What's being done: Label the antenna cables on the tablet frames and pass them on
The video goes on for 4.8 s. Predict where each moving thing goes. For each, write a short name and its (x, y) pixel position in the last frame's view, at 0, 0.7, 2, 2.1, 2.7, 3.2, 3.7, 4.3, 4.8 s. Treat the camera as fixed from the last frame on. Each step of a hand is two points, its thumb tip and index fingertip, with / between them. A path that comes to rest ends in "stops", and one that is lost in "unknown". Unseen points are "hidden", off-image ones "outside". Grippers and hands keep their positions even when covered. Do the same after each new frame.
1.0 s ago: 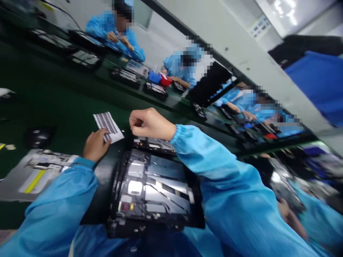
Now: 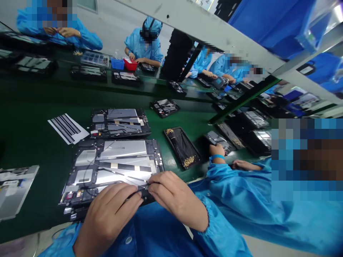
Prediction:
tablet frame with antenna cables: (114, 171) (114, 171) (117, 171) (116, 172) (114, 128) hidden hidden (113, 98) (104, 94)
stack of tablet frames: (119, 123) (119, 123) (119, 123) (119, 123) (119, 123) (119, 123) (119, 123) (112, 101) (110, 105)
tablet frame with antenna cables: (165, 107) (165, 107) (165, 107) (165, 107) (165, 107) (140, 96) (139, 101) (135, 82) (129, 118)
left hand: (135, 202)/(141, 197) (134, 200)/(145, 194) (65, 186)/(61, 164) (58, 181)/(48, 157) (76, 121)/(78, 121) unknown
right hand: (151, 193)/(148, 191) (154, 191)/(150, 190) (156, 186)/(160, 161) (159, 173)/(164, 149) (150, 106)/(151, 104) (153, 101)/(154, 103) (146, 111)/(145, 113) (135, 89)/(136, 91) unknown

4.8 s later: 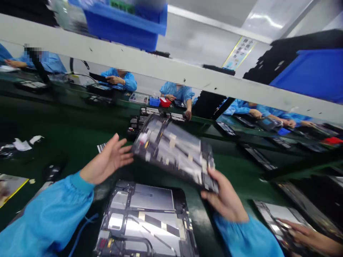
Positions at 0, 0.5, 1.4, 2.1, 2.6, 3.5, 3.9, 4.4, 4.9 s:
stack of tablet frames: (124, 131) (84, 128) stops
tablet frame with antenna cables: (164, 152) (143, 221) stops
left hand: (118, 136)/(127, 141) (101, 192)/(108, 181) (114, 169)/(115, 159) (113, 161)/(113, 153) outside outside outside outside (111, 168)/(114, 161)

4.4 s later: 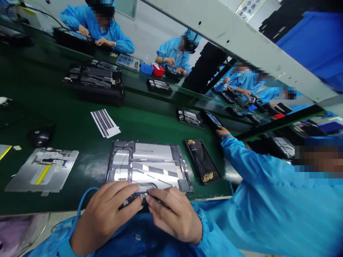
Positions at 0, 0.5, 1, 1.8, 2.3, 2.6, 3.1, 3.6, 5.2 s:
tablet frame with antenna cables: (148, 168) (148, 168) (148, 168) (148, 168) (148, 168) (148, 168) (148, 168) (148, 168) (157, 145)
left hand: (136, 209)/(143, 205) (106, 136)/(108, 129) (107, 138)/(106, 128) (110, 139)/(110, 130) (111, 138)/(112, 132) (104, 135)/(105, 129) (169, 206)/(175, 202) (172, 201)/(178, 196) (114, 131)/(107, 109)
right hand: (154, 211)/(146, 203) (119, 129)/(118, 128) (108, 131)/(108, 132) (117, 135)/(116, 135) (121, 118)/(120, 120) (186, 190)/(180, 191) (184, 198)/(179, 197) (190, 198)/(186, 196) (202, 154)/(202, 137)

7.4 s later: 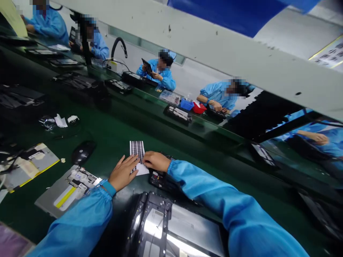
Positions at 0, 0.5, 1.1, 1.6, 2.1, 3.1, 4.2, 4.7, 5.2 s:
left hand: (137, 171)/(142, 160) (139, 169)/(143, 159) outside outside outside (139, 169)/(142, 156) outside outside outside
right hand: (145, 164)/(144, 166) (163, 155)/(162, 158) outside outside outside (150, 163)/(148, 164) outside outside outside

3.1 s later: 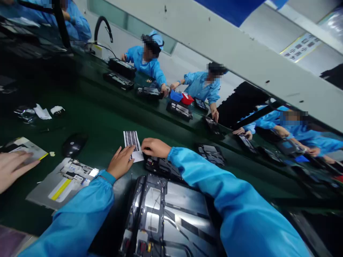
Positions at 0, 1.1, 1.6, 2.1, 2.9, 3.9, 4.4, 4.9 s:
tablet frame with antenna cables: (169, 218) (169, 218) (169, 218) (169, 218) (169, 218) (169, 218) (180, 200) (168, 157)
left hand: (134, 158)/(136, 146) outside outside outside outside (150, 231)/(157, 201) (137, 183)/(139, 157) (156, 145)/(151, 140)
right hand: (144, 151)/(143, 152) outside outside outside outside outside/(240, 225) (238, 222)/(230, 194) (195, 152)/(196, 148)

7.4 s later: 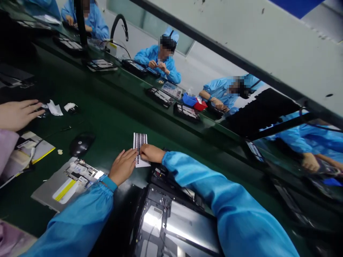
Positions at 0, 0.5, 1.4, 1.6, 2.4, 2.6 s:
left hand: (135, 161)/(140, 153) (142, 169)/(144, 161) outside outside outside outside
right hand: (139, 154)/(140, 153) outside outside outside outside outside

